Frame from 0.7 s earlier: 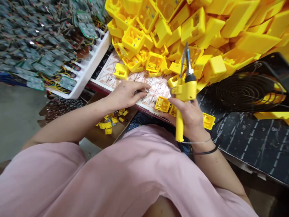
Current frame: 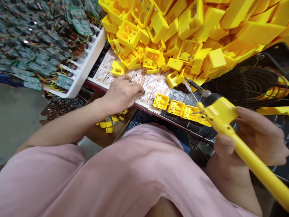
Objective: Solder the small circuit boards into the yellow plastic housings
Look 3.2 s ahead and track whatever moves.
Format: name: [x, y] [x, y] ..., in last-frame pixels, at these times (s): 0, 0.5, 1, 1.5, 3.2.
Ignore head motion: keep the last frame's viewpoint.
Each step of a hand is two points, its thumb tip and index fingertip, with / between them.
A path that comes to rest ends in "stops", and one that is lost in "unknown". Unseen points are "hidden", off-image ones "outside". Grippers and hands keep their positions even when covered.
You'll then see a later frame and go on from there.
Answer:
yellow soldering gun: [200, 104] [214, 117] [196, 122] [187, 121] [192, 118]
small green circuit board: [144, 99] [148, 106] stops
left hand: [141, 91]/[140, 94] [154, 94]/[153, 96] [152, 99]/[152, 101] [152, 101]/[150, 102] [153, 95]/[152, 95]

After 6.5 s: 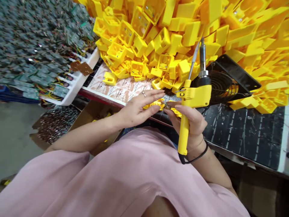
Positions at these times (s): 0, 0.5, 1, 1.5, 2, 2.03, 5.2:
yellow soldering gun: [194, 96] [202, 98] [196, 119] [178, 115] [185, 116] [183, 116] [193, 118]
yellow plastic housing: [182, 113] [184, 113] [186, 112] stops
left hand: [162, 106]/[167, 98] [157, 95]/[156, 99] [151, 100]/[149, 100] [151, 100]/[149, 100] [151, 101]/[150, 101] [151, 101]/[150, 101] [152, 105]/[149, 106]
right hand: [165, 111]/[174, 107] [169, 113]/[177, 107] [199, 126]/[206, 113] [175, 122]/[183, 124] [183, 122]/[187, 125] [182, 122]/[186, 125] [197, 131]/[200, 126]

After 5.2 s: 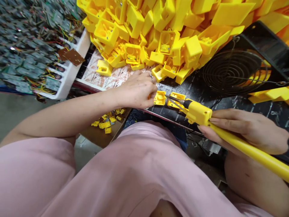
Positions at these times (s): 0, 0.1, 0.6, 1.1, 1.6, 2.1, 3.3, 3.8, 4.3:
yellow soldering gun: [199, 114] [199, 113] [195, 104] [192, 95] [175, 92] [190, 91] [166, 83] [198, 95] [228, 109]
yellow plastic housing: [176, 101] [176, 101] [176, 101] [166, 101] [157, 100] [166, 101] hidden [167, 100] [167, 100]
yellow plastic housing: [192, 105] [192, 105] [192, 105] hidden hidden hidden hidden [177, 104] [181, 104]
yellow plastic housing: [104, 68] [104, 68] [104, 68] [104, 68] [145, 92] [154, 90] [154, 98] stops
left hand: [151, 97]/[148, 98] [151, 98]/[148, 98] [149, 97]/[156, 84] [104, 77]/[102, 60] [143, 81]/[144, 79] [154, 101]/[153, 85] [121, 83]/[122, 90] [135, 83]/[135, 80] [141, 92]/[146, 93]

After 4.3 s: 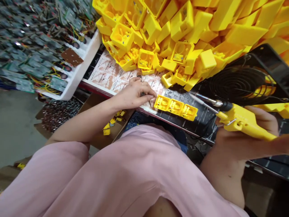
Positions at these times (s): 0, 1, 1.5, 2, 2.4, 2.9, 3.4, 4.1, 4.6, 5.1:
yellow soldering gun: [239, 119] [185, 125] [195, 124] [199, 117] [193, 119] [187, 118] [190, 119] [203, 115] [207, 108] [212, 100]
left hand: [151, 97]/[154, 98] [154, 103]/[152, 104] [156, 102]/[154, 101] [143, 97]/[142, 97] [155, 97]/[155, 98] [156, 96]/[155, 98] [156, 97]/[155, 98] [157, 98]/[157, 99] [101, 37]/[94, 36] [154, 87]/[136, 96]
right hand: [189, 118]/[199, 104] [184, 135]/[191, 137] [194, 133]/[203, 135] [196, 125]/[214, 117] [190, 127]/[204, 123] [183, 126]/[193, 129] [188, 126]/[198, 131] [190, 127]/[209, 116] unknown

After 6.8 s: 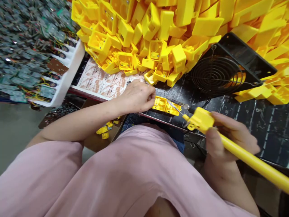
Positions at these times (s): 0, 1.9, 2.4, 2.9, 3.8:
yellow soldering gun: [202, 121] [186, 123] hidden hidden [189, 101]
yellow plastic housing: [173, 108] [173, 108] [173, 108] [173, 108] [166, 106]
left hand: [150, 98]/[150, 99] [152, 102]/[149, 103] [152, 102]/[150, 104] [150, 100]/[154, 90] [148, 88]/[149, 78]
right hand: [203, 126]/[218, 111] [181, 132]/[195, 134] unknown

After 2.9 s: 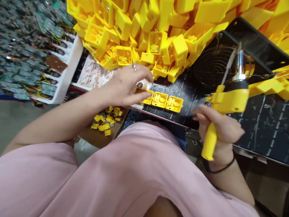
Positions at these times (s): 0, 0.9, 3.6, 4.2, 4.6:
yellow soldering gun: hidden [191, 96] [162, 85] hidden hidden
yellow plastic housing: [174, 104] [167, 103] hidden [168, 100] [168, 100]
yellow plastic housing: hidden [147, 80] [150, 96] [150, 99] [150, 99]
left hand: [150, 96]/[154, 85] [148, 84]/[149, 73] [108, 73]/[111, 80] [130, 88]/[133, 85] [140, 92]/[143, 93]

